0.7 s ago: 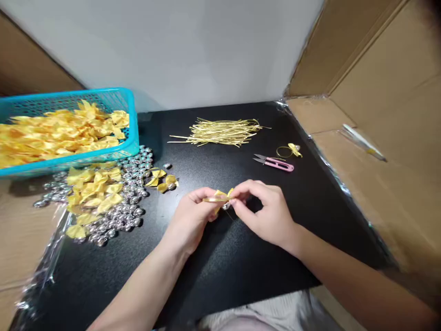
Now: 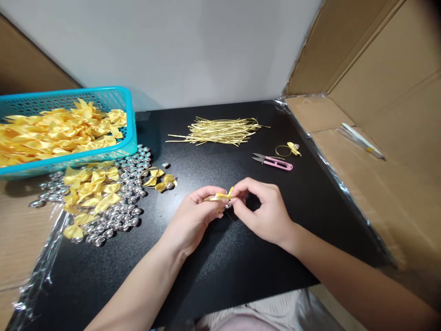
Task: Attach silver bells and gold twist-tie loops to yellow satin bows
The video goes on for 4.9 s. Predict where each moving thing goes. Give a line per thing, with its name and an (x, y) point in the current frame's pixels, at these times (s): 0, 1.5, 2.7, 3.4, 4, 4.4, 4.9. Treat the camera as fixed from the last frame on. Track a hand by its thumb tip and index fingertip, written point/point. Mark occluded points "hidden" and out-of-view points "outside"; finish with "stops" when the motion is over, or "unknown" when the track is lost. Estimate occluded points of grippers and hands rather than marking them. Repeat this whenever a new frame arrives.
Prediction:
yellow satin bow with silver bell and gold loop: (226, 198) (227, 197) (222, 194) (224, 198) (229, 201) (225, 208) (228, 199)
left hand: (230, 202)/(225, 195) (228, 202)/(221, 200) (223, 198)/(214, 199) (227, 200)/(218, 200) (232, 204)/(223, 205) (236, 210)/(227, 208) (228, 201)/(217, 205)
right hand: (235, 200)/(233, 203) (220, 207)/(227, 207) (227, 204)/(237, 217) (263, 190)/(255, 198) (234, 195)/(236, 203) (235, 199)/(236, 210) (233, 190)/(233, 198)

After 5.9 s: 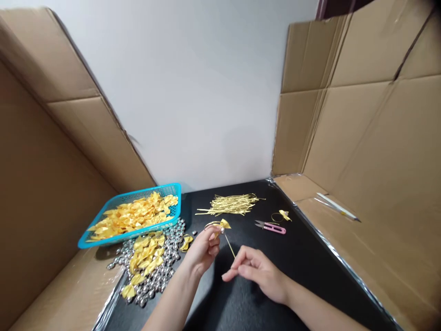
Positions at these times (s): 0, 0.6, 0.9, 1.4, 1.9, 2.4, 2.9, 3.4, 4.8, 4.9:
yellow satin bow with silver bell and gold loop: (222, 226) (217, 196) (217, 199) (216, 200) (217, 201) (218, 201) (220, 202) stops
left hand: (223, 228)/(216, 230) (217, 196)/(209, 203) (218, 199)/(212, 201) (216, 200)/(210, 203) (218, 200)/(211, 202) (218, 201)/(211, 203) (220, 202)/(207, 206) (220, 202)/(209, 206) (222, 203)/(213, 204) (223, 202)/(215, 203)
right hand: (238, 268)/(238, 271) (223, 205)/(221, 205) (227, 209)/(224, 209) (234, 206)/(229, 210) (236, 207)/(232, 209) (238, 208)/(233, 210) (236, 208)/(232, 211) (237, 206)/(233, 209) (233, 204)/(235, 209) (234, 204)/(235, 209)

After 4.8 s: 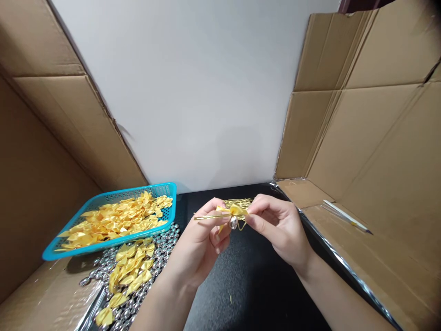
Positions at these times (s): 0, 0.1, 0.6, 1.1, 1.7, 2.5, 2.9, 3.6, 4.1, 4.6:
left hand: (234, 215)/(220, 215) (235, 215)/(222, 214) (238, 212)/(216, 210) (234, 211)/(227, 212) (238, 216)/(232, 213) (240, 213)/(238, 209) (242, 214)/(241, 210) (243, 216)/(244, 212) (242, 216)/(243, 210) (237, 213)/(235, 205)

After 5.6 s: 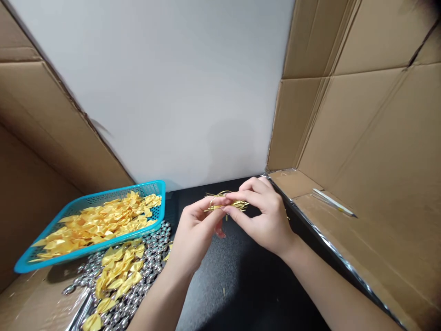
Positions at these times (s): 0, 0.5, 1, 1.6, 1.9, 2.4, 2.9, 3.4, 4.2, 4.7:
yellow satin bow with silver bell and gold loop: (223, 206) (230, 209) (229, 210) (230, 209) (229, 209) (228, 209) (222, 209) (225, 210) (246, 268) (241, 269)
left hand: (230, 207)/(233, 205) (235, 209)/(236, 213) (233, 209)/(238, 206) (232, 208)/(236, 203) (232, 208)/(236, 202) (232, 209)/(236, 204) (227, 213)/(236, 204) (229, 215)/(237, 205) (251, 266)/(248, 269) (246, 274)/(248, 268)
right hand: (228, 204)/(225, 201) (231, 207)/(230, 215) (234, 209)/(233, 215) (245, 206)/(247, 210) (250, 211)/(251, 216) (252, 210)/(255, 215) (243, 212)/(244, 219) (243, 214)/(241, 222) (244, 255)/(245, 260) (252, 249)/(247, 254)

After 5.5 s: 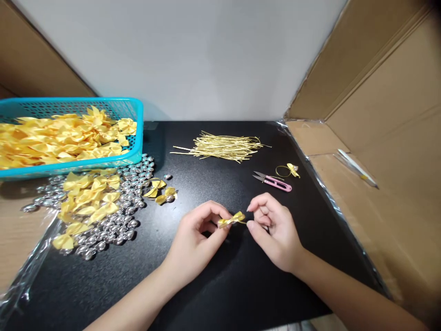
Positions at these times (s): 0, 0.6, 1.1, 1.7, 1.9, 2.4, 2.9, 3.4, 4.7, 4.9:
left hand: (231, 224)/(230, 227) (228, 219)/(226, 222) (230, 222)/(229, 225) (233, 218)/(228, 224) (233, 218)/(229, 223) (229, 219)/(222, 218) (228, 222)/(230, 228) stops
right hand: (249, 222)/(250, 216) (269, 228)/(253, 233) (268, 220)/(252, 218) (249, 212)/(242, 213) (244, 220)/(240, 218) (244, 220)/(241, 194) (233, 223)/(232, 222) (235, 225)/(230, 226) (237, 224)/(234, 228) (236, 225)/(234, 228)

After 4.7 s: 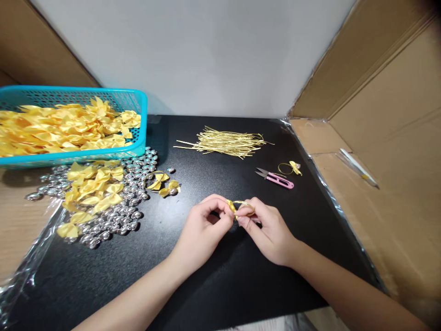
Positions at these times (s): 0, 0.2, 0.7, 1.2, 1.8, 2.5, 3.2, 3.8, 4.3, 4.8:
left hand: (234, 214)/(233, 222) (233, 214)/(232, 222) (235, 214)/(234, 198) (231, 201)/(227, 206) (236, 208)/(235, 206) (234, 209)/(233, 202) (239, 213)/(240, 209) (238, 216)/(243, 214) (241, 209)/(239, 208) (235, 207)/(232, 209)
right hand: (240, 217)/(237, 221) (239, 219)/(237, 221) (241, 214)/(244, 210) (279, 199)/(280, 204) (242, 212)/(241, 208) (241, 211)/(236, 214) (248, 211)/(241, 215) (246, 214)/(239, 218) (247, 218)/(242, 214) (242, 214)/(240, 211)

